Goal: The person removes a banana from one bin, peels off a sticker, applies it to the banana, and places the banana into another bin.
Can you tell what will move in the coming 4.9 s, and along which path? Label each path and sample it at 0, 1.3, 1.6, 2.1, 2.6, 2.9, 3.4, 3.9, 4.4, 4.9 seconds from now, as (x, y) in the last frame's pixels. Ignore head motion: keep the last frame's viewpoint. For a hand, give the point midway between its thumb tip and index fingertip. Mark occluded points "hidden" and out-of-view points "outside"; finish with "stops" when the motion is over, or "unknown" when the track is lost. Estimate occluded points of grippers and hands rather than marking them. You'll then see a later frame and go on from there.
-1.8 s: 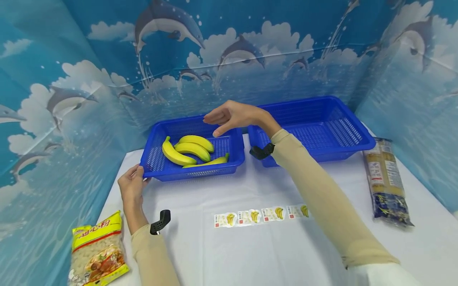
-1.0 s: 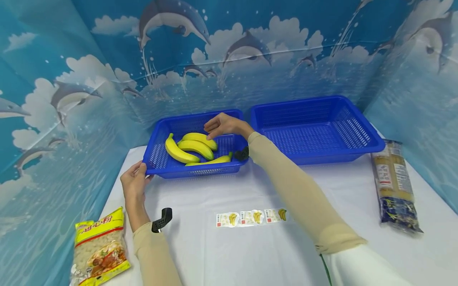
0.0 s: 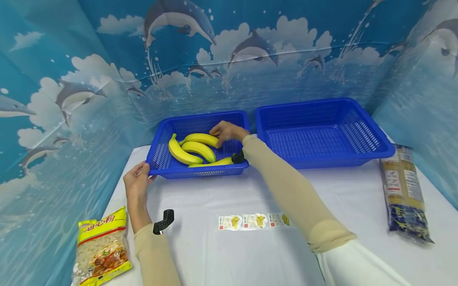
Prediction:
yellow banana: (201, 138) (202, 139) (200, 136) (201, 128) (209, 124) (220, 124) (244, 138) (262, 160) (268, 182) (268, 192)
right hand: (219, 140) (218, 140) (216, 136) (217, 126) (228, 119) (242, 119) (268, 133) (288, 156) (294, 179) (294, 190)

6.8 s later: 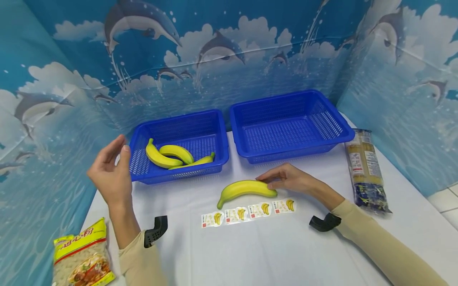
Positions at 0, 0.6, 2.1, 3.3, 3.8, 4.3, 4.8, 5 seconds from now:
strip of banana stickers on clear backing: (248, 212) (248, 212) (248, 212) (246, 226) (246, 230) (243, 229) stops
white sticker with banana picture: (284, 207) (284, 207) (284, 207) (283, 217) (283, 219) (278, 214) stops
left hand: (130, 140) (218, 154) (271, 209) (266, 220) (273, 220) (271, 218) (271, 214) (273, 214)
right hand: (269, 183) (270, 184) (271, 185) (271, 185) (271, 184) (273, 180) (274, 193) (275, 199)

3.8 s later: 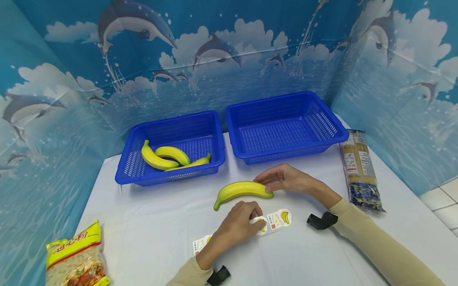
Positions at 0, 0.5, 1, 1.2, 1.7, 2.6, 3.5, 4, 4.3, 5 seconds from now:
white sticker with banana picture: (279, 219) (275, 215) (273, 215) (274, 215) (272, 212) stops
left hand: (269, 221) (267, 219) (268, 215) (269, 214) (268, 210) stops
right hand: (267, 185) (269, 180) (271, 193) (272, 200) (271, 207) stops

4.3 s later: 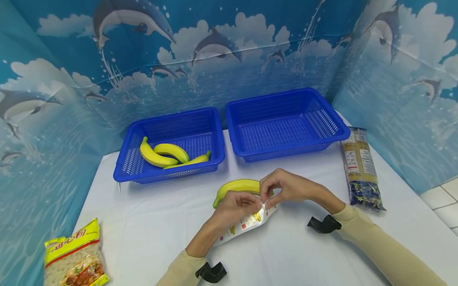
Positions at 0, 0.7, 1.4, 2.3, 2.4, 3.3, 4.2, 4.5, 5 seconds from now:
left hand: (269, 207) (270, 207) (267, 204) (269, 216) (269, 217) (270, 217) (269, 220) (266, 213) (265, 208)
right hand: (271, 206) (270, 207) (271, 207) (271, 206) (270, 206) (266, 202) (268, 197) stops

